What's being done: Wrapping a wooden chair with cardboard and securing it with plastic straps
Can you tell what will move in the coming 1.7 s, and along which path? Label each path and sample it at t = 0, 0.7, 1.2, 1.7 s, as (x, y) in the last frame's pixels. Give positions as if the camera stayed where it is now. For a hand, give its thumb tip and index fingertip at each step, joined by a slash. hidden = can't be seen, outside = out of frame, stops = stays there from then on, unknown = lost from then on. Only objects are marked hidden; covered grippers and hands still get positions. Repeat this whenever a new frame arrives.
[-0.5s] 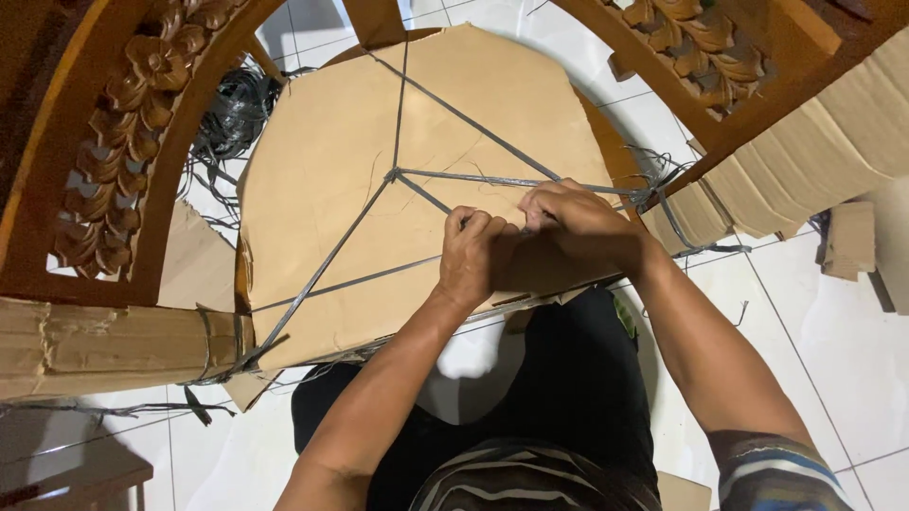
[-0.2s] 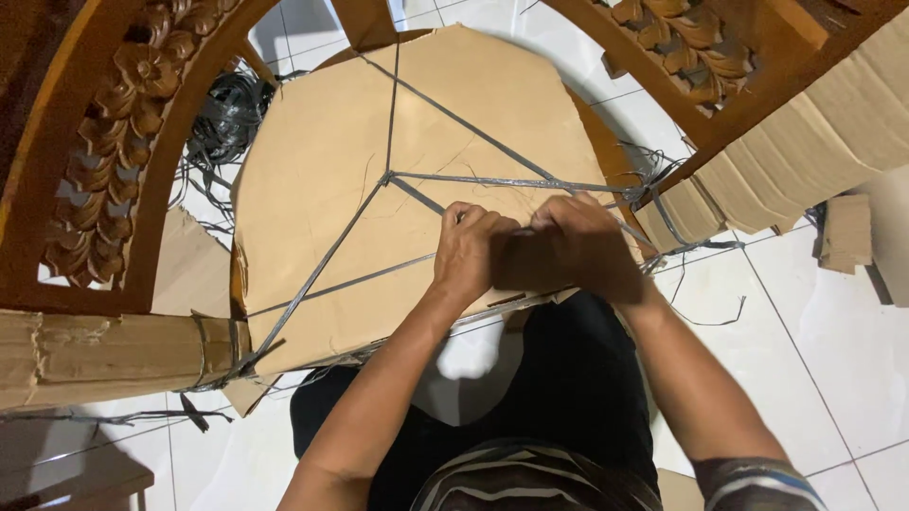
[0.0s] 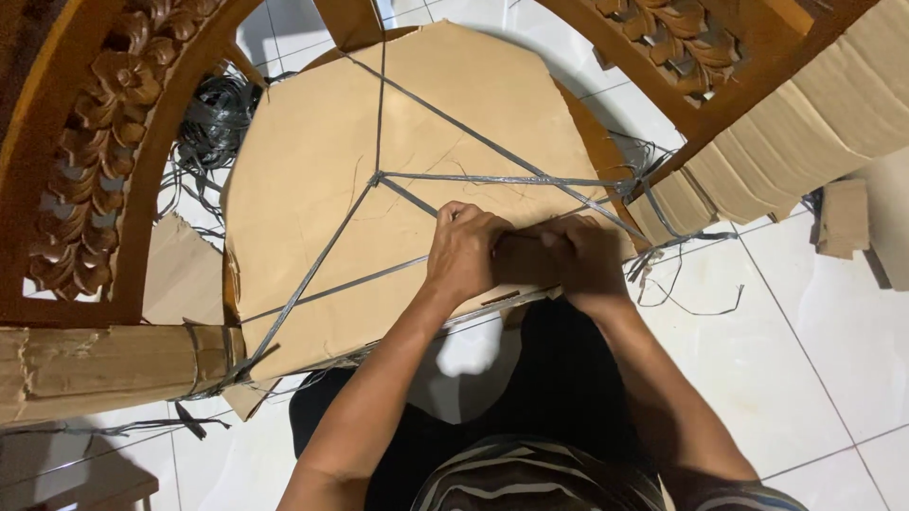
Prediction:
right hand: (542, 236)/(544, 235) (542, 213)/(528, 197) (538, 225)/(509, 213) (536, 210)/(528, 192)

